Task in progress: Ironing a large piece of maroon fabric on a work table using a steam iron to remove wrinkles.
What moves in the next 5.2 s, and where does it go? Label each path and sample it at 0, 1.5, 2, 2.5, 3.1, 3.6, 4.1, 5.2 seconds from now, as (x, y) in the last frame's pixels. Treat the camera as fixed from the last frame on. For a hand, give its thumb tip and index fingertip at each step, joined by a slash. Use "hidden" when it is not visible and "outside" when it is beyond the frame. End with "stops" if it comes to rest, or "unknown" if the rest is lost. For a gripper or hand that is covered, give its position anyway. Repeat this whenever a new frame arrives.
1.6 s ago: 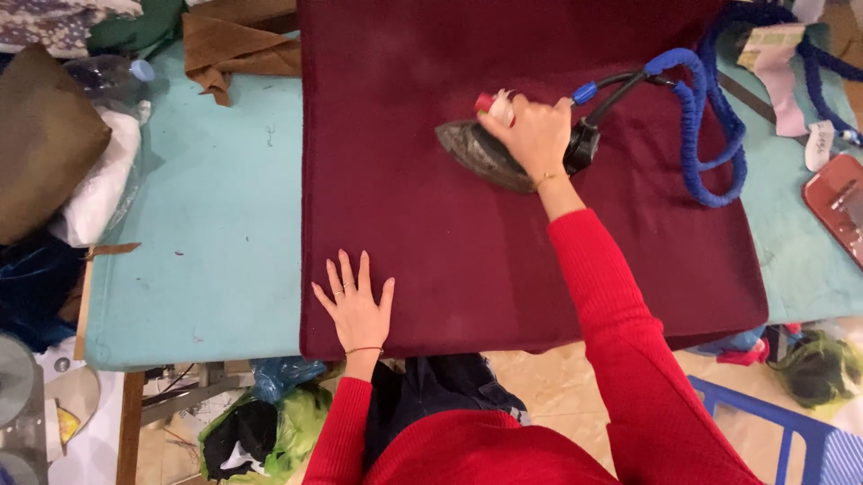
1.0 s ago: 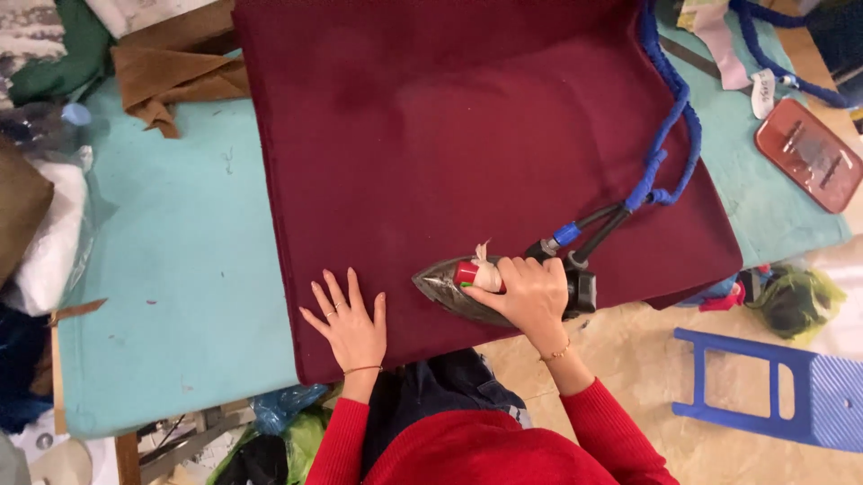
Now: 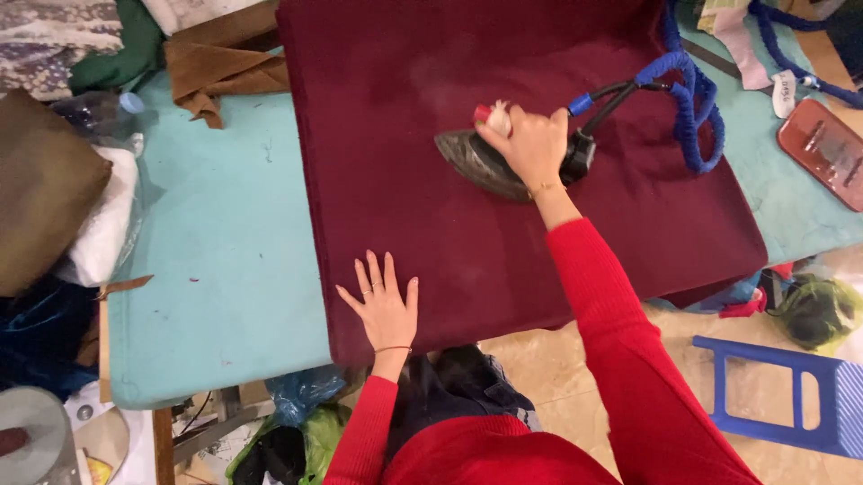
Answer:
steam iron with red handle: (512, 159) (500, 111) (493, 197) (501, 242) (483, 162) (482, 165) (463, 293) (392, 236)
left hand: (415, 278)/(387, 254) (399, 277)/(399, 278) (403, 279)/(401, 278) (413, 287)/(413, 286) (426, 292)/(406, 262) (442, 358)/(421, 312) (464, 391)/(451, 348) (447, 362)/(441, 316)
right hand: (474, 129)/(514, 128) (460, 80)/(502, 83) (455, 192)/(495, 181) (464, 241)/(504, 230) (445, 140)/(486, 136) (442, 143)/(485, 139) (425, 297)/(475, 290) (351, 238)/(386, 217)

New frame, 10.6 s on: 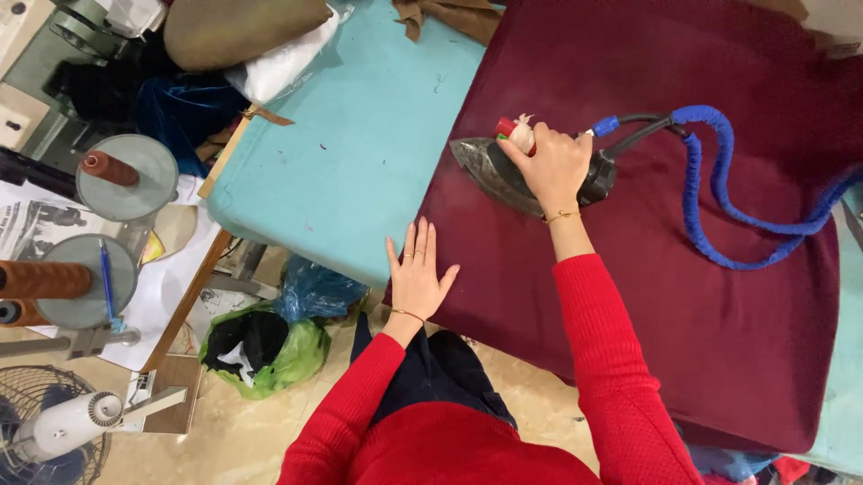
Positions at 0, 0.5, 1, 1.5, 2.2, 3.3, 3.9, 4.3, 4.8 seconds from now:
steam iron with red handle: (531, 167) (534, 289) (570, 226) (586, 136) (582, 186) (533, 114) (531, 110) stops
left hand: (459, 266)/(433, 225) (455, 261)/(424, 223) (470, 249)/(445, 212) (474, 254)/(451, 216) (472, 247)/(448, 211) (473, 235)/(461, 193) (470, 231)/(469, 205) (477, 224)/(474, 191) (474, 219)/(474, 191)
right hand: (497, 142)/(539, 145) (495, 277)/(538, 284) (537, 207)/(577, 217) (555, 108)/(596, 116) (545, 173)/(586, 166) (504, 84)/(543, 92) stops

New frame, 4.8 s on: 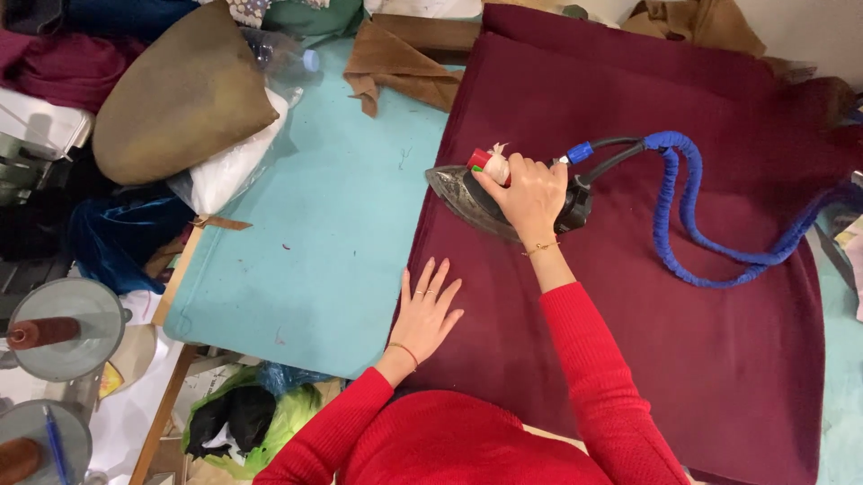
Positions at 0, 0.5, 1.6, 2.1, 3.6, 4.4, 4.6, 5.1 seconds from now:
steam iron with red handle: (507, 195) (520, 302) (554, 196) (599, 393) (664, 277) (655, 229) (650, 224) (646, 279)
left hand: (463, 310)/(459, 280) (454, 310)/(453, 299) (461, 289)/(449, 262) (470, 293)/(450, 257) (659, 453)/(672, 406) (646, 433)/(653, 389) (624, 405)/(619, 357) (624, 448)/(637, 394)
right hand: (474, 174)/(513, 175) (480, 300)/(523, 298) (515, 170)/(553, 172) (562, 371)/(606, 403) (630, 256)/(671, 262) (627, 193)/(661, 210) (618, 194)/(659, 199) (608, 265)/(649, 262)

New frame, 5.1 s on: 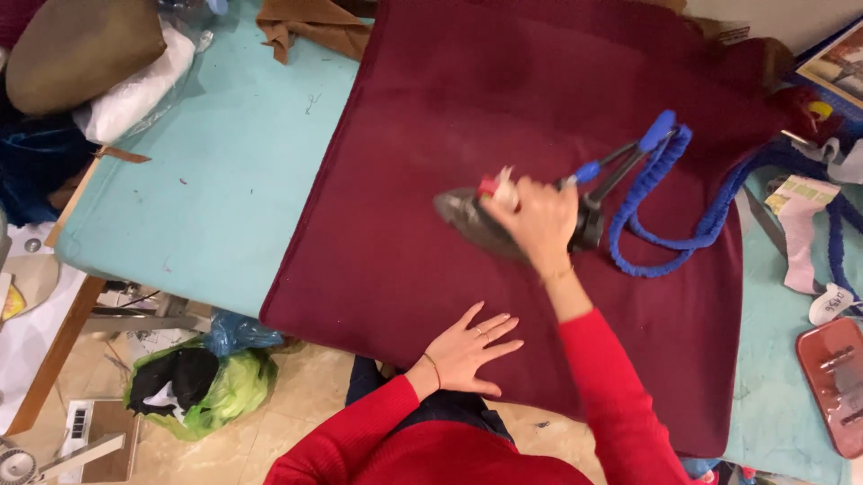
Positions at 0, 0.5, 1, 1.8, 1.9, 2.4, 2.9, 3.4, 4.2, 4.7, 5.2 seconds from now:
steam iron with red handle: (516, 218) (505, 214) (513, 157) (528, 321) (534, 306) (577, 193) (572, 235) (614, 353) (625, 349) stops
blue fabric-wrapped steam hose: (661, 222) (661, 222) (661, 222) (661, 222) (661, 222) (661, 222) (661, 222) (661, 222) (730, 249) (851, 282) (806, 230)
left hand: (500, 394)/(520, 343) (502, 392)/(520, 342) (506, 373)/(512, 330) (478, 364)/(475, 364) (475, 360)/(479, 349) (477, 359)/(486, 322) (470, 339)/(473, 307) (482, 294)/(469, 257) (486, 292)/(467, 254) (481, 290)/(462, 253) (481, 287)/(461, 250)
right hand: (478, 203)/(521, 202) (466, 188)/(511, 200) (481, 125)/(520, 135) (498, 293)/(538, 319) (506, 276)/(545, 300) (559, 158)/(594, 174) (552, 209)/(579, 194) (607, 326)/(644, 348) (687, 255)/(675, 242) (806, 307)/(817, 309) (744, 248)/(743, 242)

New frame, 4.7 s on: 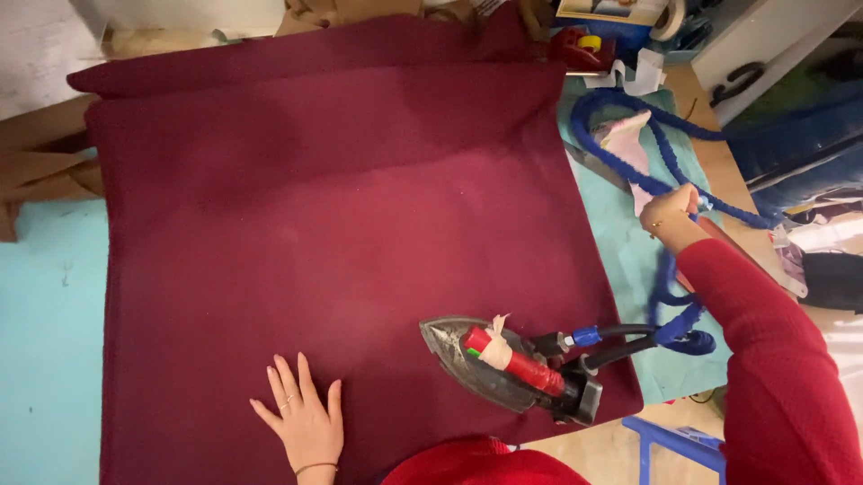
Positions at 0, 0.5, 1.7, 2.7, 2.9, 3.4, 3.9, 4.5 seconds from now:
steam iron with red handle: (507, 365) (507, 365) (535, 349) (555, 354) (575, 392) (558, 258) (546, 231) (539, 354)
blue fabric-wrapped steam hose: (667, 202) (612, 172) (679, 243) stops
left hand: (338, 384)/(299, 358) (337, 380)/(298, 355) (406, 381)/(377, 342) (418, 371)/(384, 339) (455, 360)/(429, 324) (460, 354)/(430, 318) (453, 353)/(424, 318) (369, 359)/(330, 335)
right hand: (655, 229)/(665, 226) (583, 199)/(582, 191) (498, 347)/(527, 330) (523, 378)/(546, 345) (546, 422)/(565, 380) (527, 259)/(554, 237) (508, 219)/(544, 209) (502, 371)/(527, 340)

